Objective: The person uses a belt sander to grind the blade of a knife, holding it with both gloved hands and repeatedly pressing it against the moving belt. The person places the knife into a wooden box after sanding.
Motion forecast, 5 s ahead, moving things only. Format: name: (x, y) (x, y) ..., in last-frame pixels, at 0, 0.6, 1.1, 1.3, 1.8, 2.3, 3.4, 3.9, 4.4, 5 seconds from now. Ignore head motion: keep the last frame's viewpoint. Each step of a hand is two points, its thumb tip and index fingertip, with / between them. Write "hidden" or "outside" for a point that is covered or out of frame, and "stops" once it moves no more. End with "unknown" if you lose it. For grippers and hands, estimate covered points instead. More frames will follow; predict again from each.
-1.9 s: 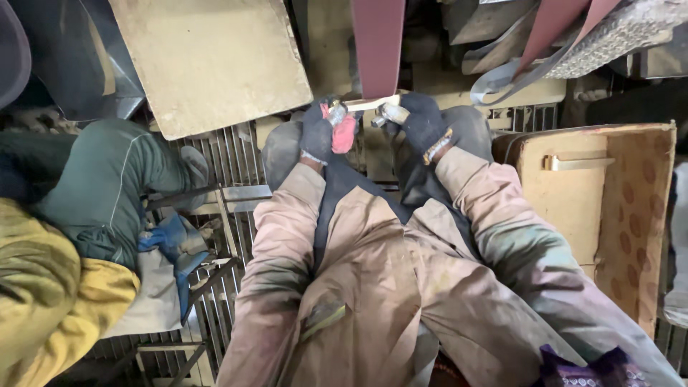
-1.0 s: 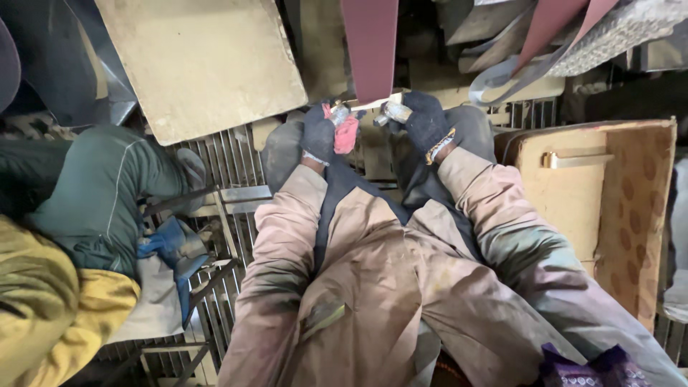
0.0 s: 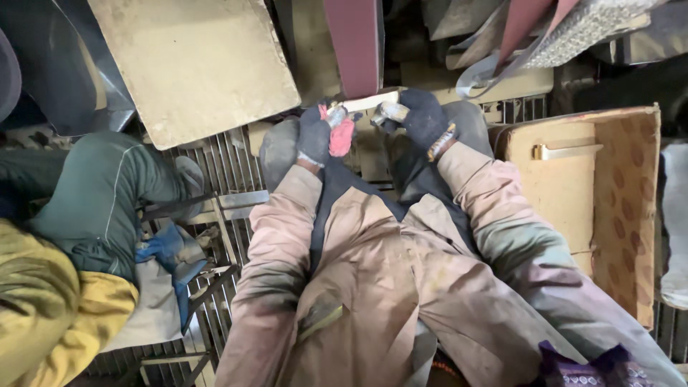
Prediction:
brass knife-shaped metal piece: (368, 102) (379, 145) (371, 102) (370, 102) (373, 103) (376, 100) (376, 104) (391, 181) (380, 123) (374, 102)
pink rag: (340, 138) (344, 184) (342, 136) (344, 136) (348, 138) (349, 133) (348, 141) (354, 226) (343, 163) (345, 136)
left hand: (326, 113)/(331, 109) (330, 164)/(333, 149) (332, 111)/(335, 92) (332, 109)/(334, 90) (334, 108)/(330, 101) (346, 110)/(338, 91) (343, 117)/(343, 104) (359, 204)/(362, 189) (343, 147)/(343, 138) (339, 114)/(340, 94)
right hand: (387, 108)/(380, 103) (408, 156)/(400, 139) (395, 104)/(390, 102) (392, 102)/(389, 103) (393, 100)/(392, 103) (393, 97)/(392, 101) (399, 102)/(398, 106) (420, 187)/(411, 165) (404, 136)/(407, 123) (396, 99)/(390, 96)

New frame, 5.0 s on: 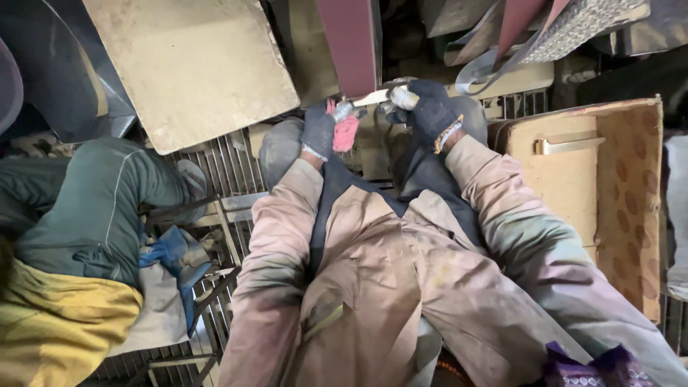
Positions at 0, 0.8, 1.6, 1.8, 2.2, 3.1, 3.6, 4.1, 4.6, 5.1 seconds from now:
brass knife-shaped metal piece: (372, 98) (367, 99) (388, 170) (391, 177) (385, 174) (334, 109) (340, 105) (344, 107) stops
pink rag: (344, 132) (340, 136) (357, 224) (361, 230) (353, 222) (314, 145) (318, 138) (322, 140) (324, 139) (328, 143)
left hand: (337, 110)/(338, 90) (332, 111)/(334, 90) (367, 206)/(372, 197) (367, 214)/(364, 193) (349, 204)/(346, 186) (305, 120)/(306, 121) (310, 114)/(311, 112) (314, 115)/(315, 112) (317, 113)/(318, 113) (316, 121)/(319, 118)
right hand: (394, 95)/(388, 92) (389, 96)/(384, 93) (418, 168)/(398, 143) (420, 175)/(399, 146) (414, 180)/(396, 158) (357, 110)/(353, 111) (361, 112)/(356, 114) (364, 111)/(359, 114) stops

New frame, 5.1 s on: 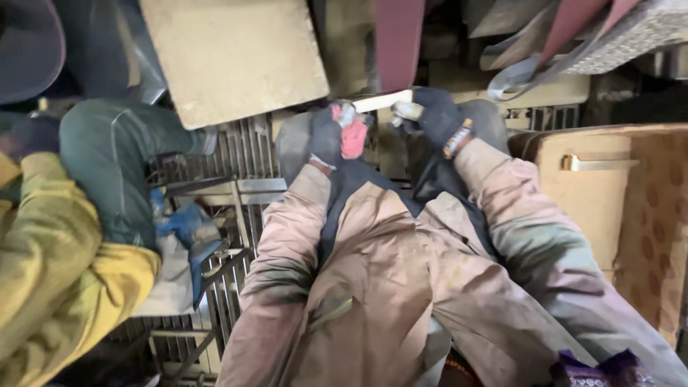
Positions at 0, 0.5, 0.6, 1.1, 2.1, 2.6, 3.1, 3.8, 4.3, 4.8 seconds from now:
brass knife-shaped metal piece: (378, 102) (404, 168) (407, 171) (411, 179) (400, 177) (374, 107) (370, 99) (379, 101) (386, 95) (394, 98)
pink rag: (353, 138) (366, 220) (368, 226) (370, 233) (361, 226) (338, 142) (345, 130) (352, 133) (357, 129) (361, 131)
left hand: (343, 115)/(347, 112) (367, 195)/(373, 188) (371, 199)/(378, 192) (378, 209)/(383, 200) (355, 199)/(359, 192) (325, 118)/(331, 119) (338, 105)/(339, 98) (345, 107)/(347, 101) (353, 104)/(354, 105) (356, 106)/(359, 106)
right hand: (400, 107)/(395, 111) (433, 172)/(420, 149) (437, 174)/(420, 143) (438, 179)/(418, 151) (430, 184)/(413, 159) (402, 122)/(395, 117) (394, 103)/(390, 106) (403, 106)/(397, 106) (410, 103)/(405, 103) (418, 105)/(412, 101)

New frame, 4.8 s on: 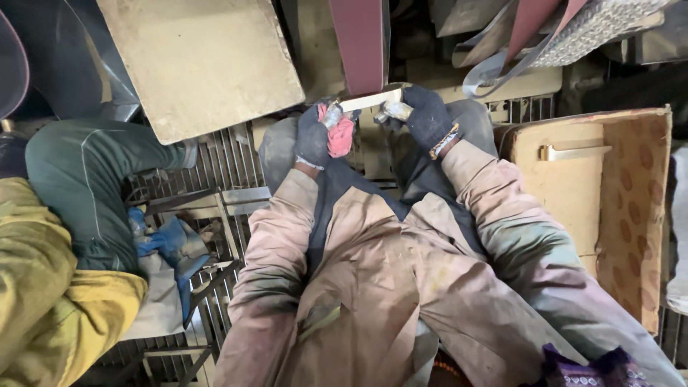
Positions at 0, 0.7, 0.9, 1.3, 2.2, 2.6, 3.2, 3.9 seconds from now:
brass knife-shaped metal piece: (369, 101) (386, 138) (384, 138) (378, 103) (379, 98) (378, 101) (372, 148) (369, 149)
pink rag: (340, 135) (356, 191) (352, 188) (340, 142) (349, 133) (347, 135) (346, 150) (342, 151)
left hand: (333, 111)/(336, 111) (354, 164)/(359, 156) (348, 162)/(353, 157) (333, 123)/(335, 103) (338, 110)/(340, 91) (346, 112)/(340, 98) (348, 122)/(338, 103) (348, 128)/(336, 109)
right hand: (391, 107)/(386, 104) (417, 127)/(408, 128) (417, 126)/(407, 127) (407, 113)/(398, 113) (401, 102)/(395, 100) (405, 106)/(399, 106) (396, 176)/(394, 171) (391, 183)/(381, 152)

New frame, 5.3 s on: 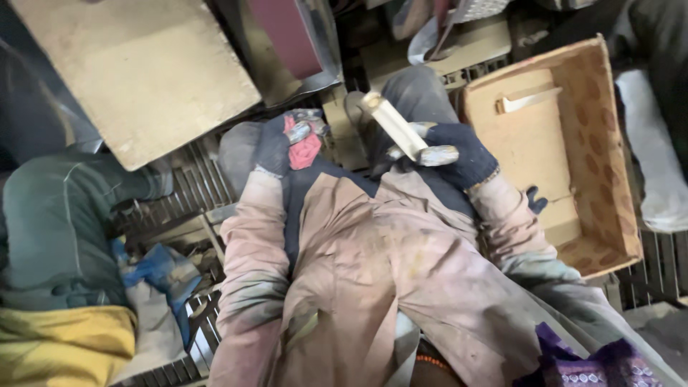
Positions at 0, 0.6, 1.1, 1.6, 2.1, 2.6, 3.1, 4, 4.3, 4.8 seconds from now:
brass knife-shaped metal piece: (396, 126) (530, 91) stops
left hand: (293, 124)/(304, 117) (294, 129)/(295, 121) (299, 130)/(298, 123) (307, 125)/(306, 117) (310, 127)/(309, 135) (312, 135)/(309, 142) (313, 134)/(309, 139) (308, 128)/(308, 141) (307, 127)/(309, 142) (309, 133)/(306, 139)
right hand: (421, 154)/(401, 129) (520, 140)/(515, 119) (414, 119)/(421, 79) (393, 99)/(399, 74) (394, 91)/(405, 84) (395, 90)/(406, 86) stops

